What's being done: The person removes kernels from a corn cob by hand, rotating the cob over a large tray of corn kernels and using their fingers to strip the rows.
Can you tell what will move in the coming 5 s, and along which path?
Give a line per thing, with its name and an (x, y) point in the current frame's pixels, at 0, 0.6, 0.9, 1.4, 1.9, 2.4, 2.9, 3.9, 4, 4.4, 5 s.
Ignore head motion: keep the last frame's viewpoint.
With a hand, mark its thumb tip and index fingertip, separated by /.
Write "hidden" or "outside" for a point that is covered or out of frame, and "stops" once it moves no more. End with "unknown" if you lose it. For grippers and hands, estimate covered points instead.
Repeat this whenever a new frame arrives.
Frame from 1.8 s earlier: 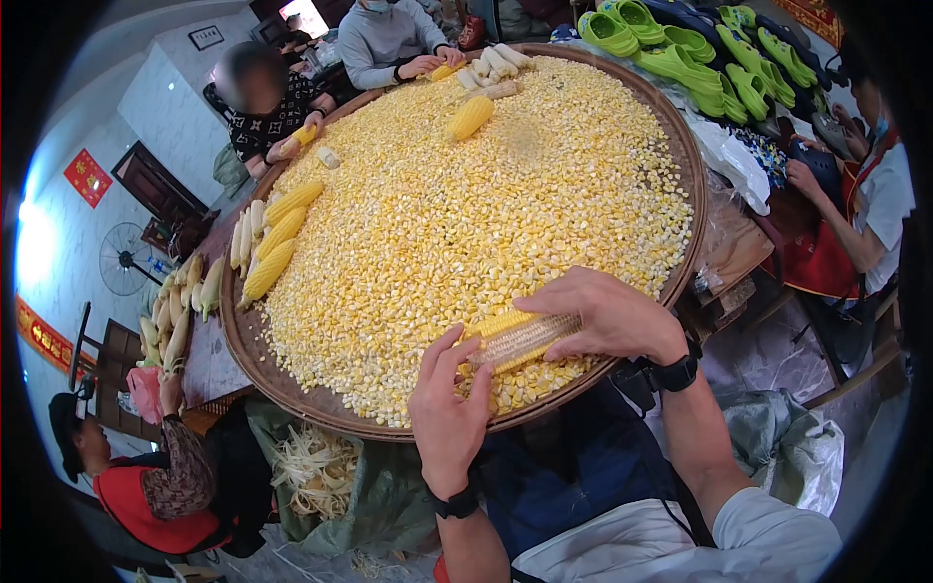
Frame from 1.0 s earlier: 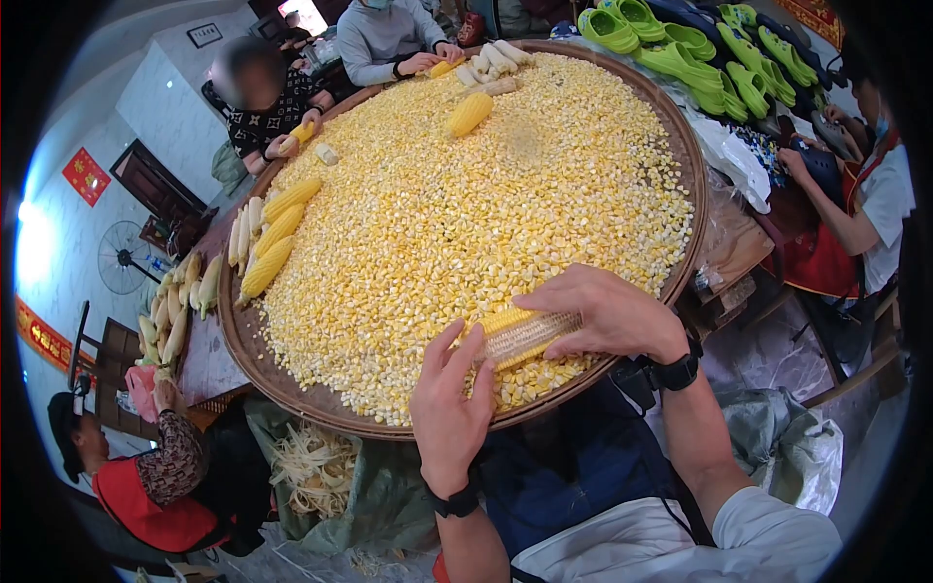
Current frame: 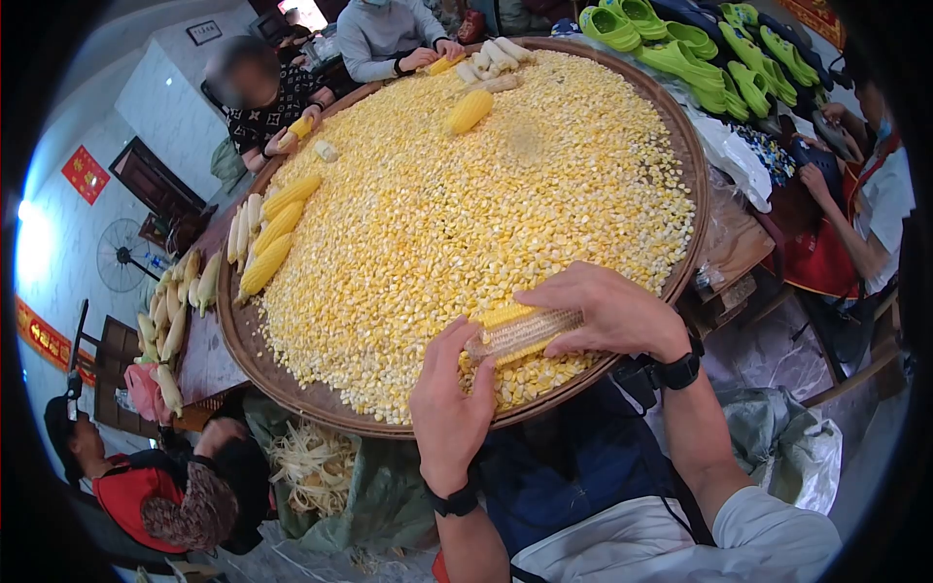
left hand: (486, 364)/(472, 328) (486, 364)/(482, 327) (479, 363)/(480, 334) (480, 365)/(480, 341) (483, 367)/(478, 339) (484, 365)/(478, 343) (488, 359)/(478, 342) (490, 349)/(473, 346) (489, 351)/(474, 346) (484, 359)/(479, 349) (486, 355)/(482, 323)

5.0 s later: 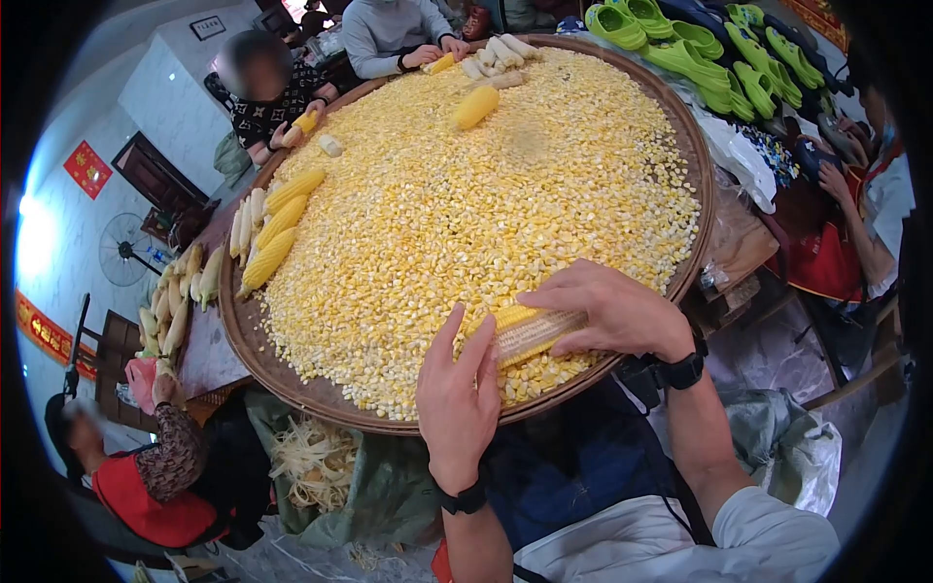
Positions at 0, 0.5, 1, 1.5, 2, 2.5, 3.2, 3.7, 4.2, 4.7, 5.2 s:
left hand: (490, 352)/(487, 319) (493, 364)/(491, 350) (497, 359)/(489, 320) (496, 363)/(489, 328) (497, 359)/(491, 338) (506, 361)/(491, 339) (501, 364)/(496, 341) (502, 359)/(498, 326) (503, 363)/(499, 342) (507, 359)/(500, 322) (500, 364)/(503, 335)

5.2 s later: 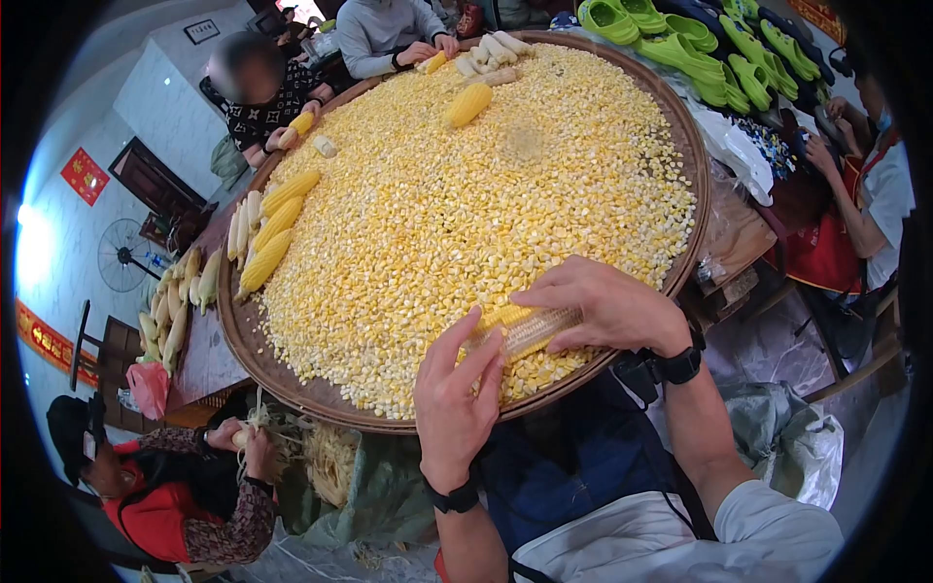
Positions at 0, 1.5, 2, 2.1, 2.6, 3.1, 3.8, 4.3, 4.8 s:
left hand: (496, 362)/(498, 332) (501, 361)/(499, 323) (500, 364)/(496, 329) (503, 363)/(493, 320) (503, 362)/(501, 320) (499, 363)/(504, 340) (503, 363)/(504, 318) (505, 361)/(504, 333) (515, 334)/(502, 324)

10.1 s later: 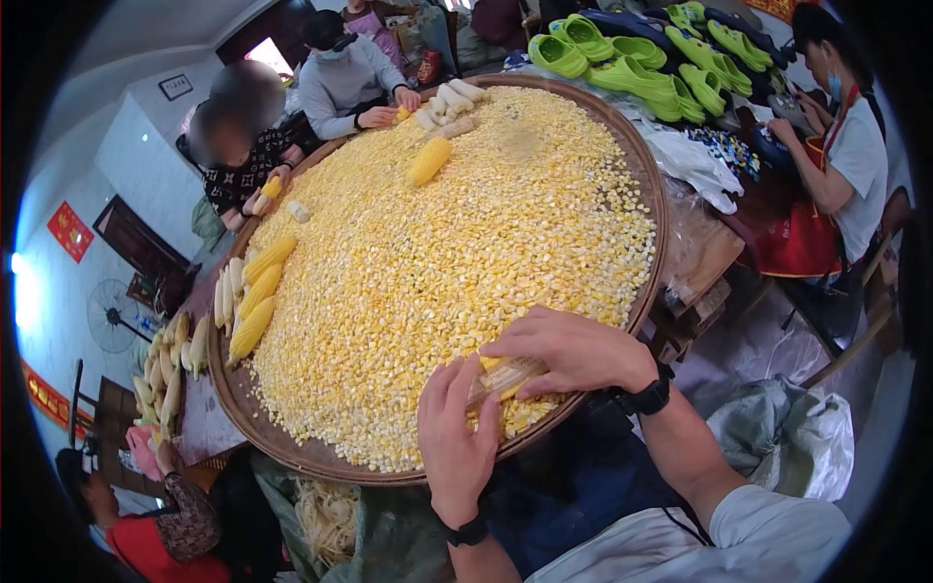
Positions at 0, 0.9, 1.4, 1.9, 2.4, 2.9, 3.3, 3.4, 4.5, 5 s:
left hand: (490, 398)/(475, 369) (488, 400)/(476, 383) (489, 401)/(481, 381) (450, 399)/(402, 365) (486, 400)/(471, 368) (490, 404)/(466, 372) (478, 412)/(444, 375) (472, 408)/(443, 372) (467, 402)/(462, 381) (477, 407)/(467, 390)

